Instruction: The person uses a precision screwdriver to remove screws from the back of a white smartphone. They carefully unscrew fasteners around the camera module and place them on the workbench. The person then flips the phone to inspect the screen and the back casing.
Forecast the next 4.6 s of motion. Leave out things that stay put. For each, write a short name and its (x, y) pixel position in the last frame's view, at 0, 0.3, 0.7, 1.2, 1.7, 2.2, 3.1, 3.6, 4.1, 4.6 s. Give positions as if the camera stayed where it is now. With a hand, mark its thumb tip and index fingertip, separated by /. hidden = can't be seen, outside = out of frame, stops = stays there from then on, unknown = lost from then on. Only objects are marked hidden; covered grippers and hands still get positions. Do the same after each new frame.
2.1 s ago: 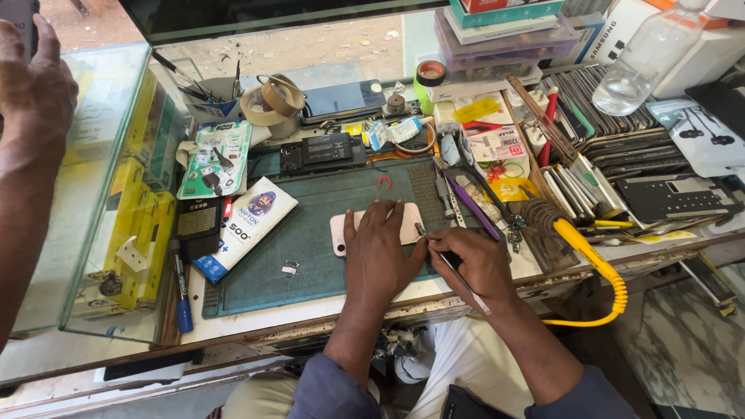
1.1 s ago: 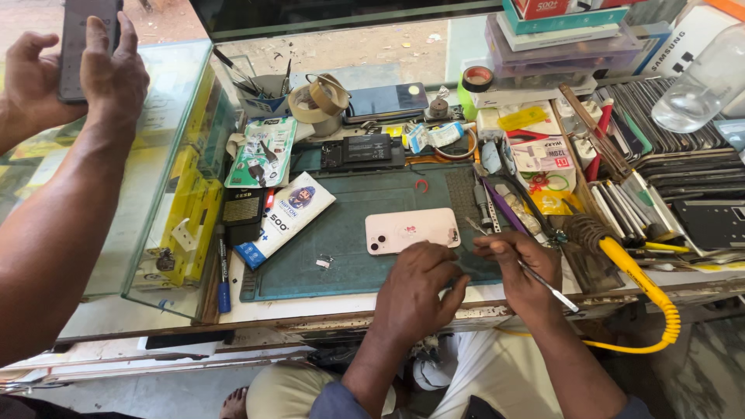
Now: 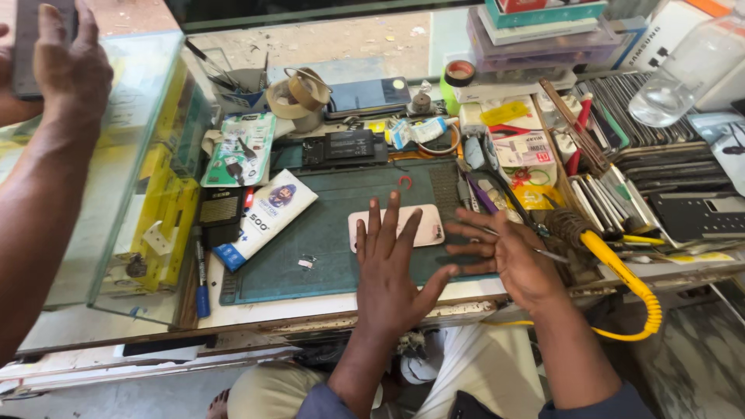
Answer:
thin metal precision screwdriver: (521, 242) (499, 254) (512, 262) (508, 263) (523, 270) (525, 272) (522, 272) (521, 274) (515, 272) (510, 269)
left hand: (452, 268)/(416, 212) (456, 275)/(419, 216) (450, 279)/(432, 233) (455, 281)/(429, 233) (472, 312)/(462, 269) (469, 323)/(454, 289) (467, 320)/(453, 289) stops
right hand: (503, 215)/(462, 214) (468, 241)/(456, 221) (476, 240)/(463, 220) (475, 244)/(464, 223) (487, 243)/(476, 220) (486, 243)/(474, 223) (482, 245)/(470, 226) stops

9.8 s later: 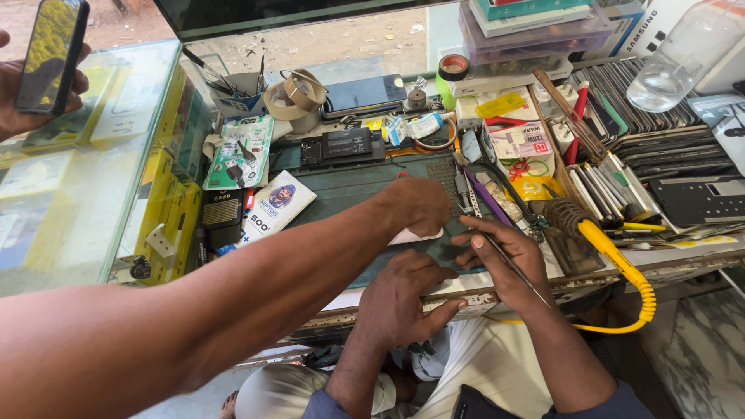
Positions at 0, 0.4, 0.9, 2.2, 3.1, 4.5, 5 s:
white-pink smartphone: (405, 235) (405, 235) (405, 235) (405, 235) (366, 238) (390, 145) (411, 125)
thin metal precision screwdriver: (506, 260) (505, 259) (503, 257) (459, 199) (456, 232) stops
left hand: (460, 307)/(450, 277) (459, 305)/(451, 277) (456, 306)/(447, 279) (402, 252)/(403, 245) (432, 278)/(421, 282) (437, 281)/(426, 289) (419, 248)/(412, 250)
right hand: (476, 240)/(464, 220) (476, 238)/(466, 218) (473, 238)/(462, 219) (453, 215)/(471, 232) (414, 246)/(398, 200) (421, 122)/(380, 137) (435, 109)/(386, 122)

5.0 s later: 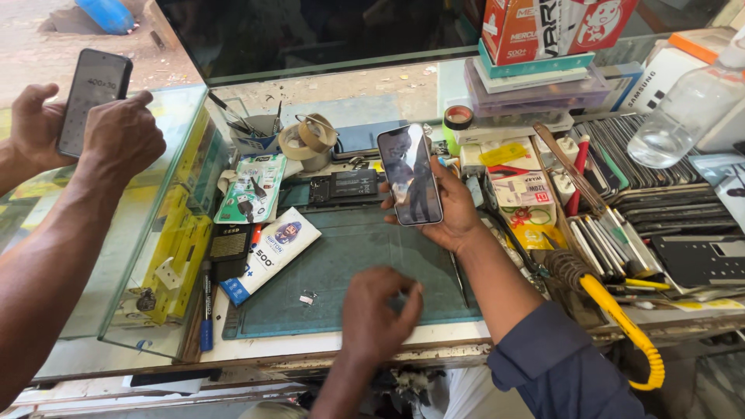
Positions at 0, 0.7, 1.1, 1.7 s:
left hand: (418, 286)/(411, 288) (381, 182)/(373, 156) (399, 194)/(383, 158) (415, 221)/(385, 148)
right hand: (438, 158)/(394, 167) (455, 155)/(406, 159) (453, 154)/(408, 150) (448, 157)/(405, 158)

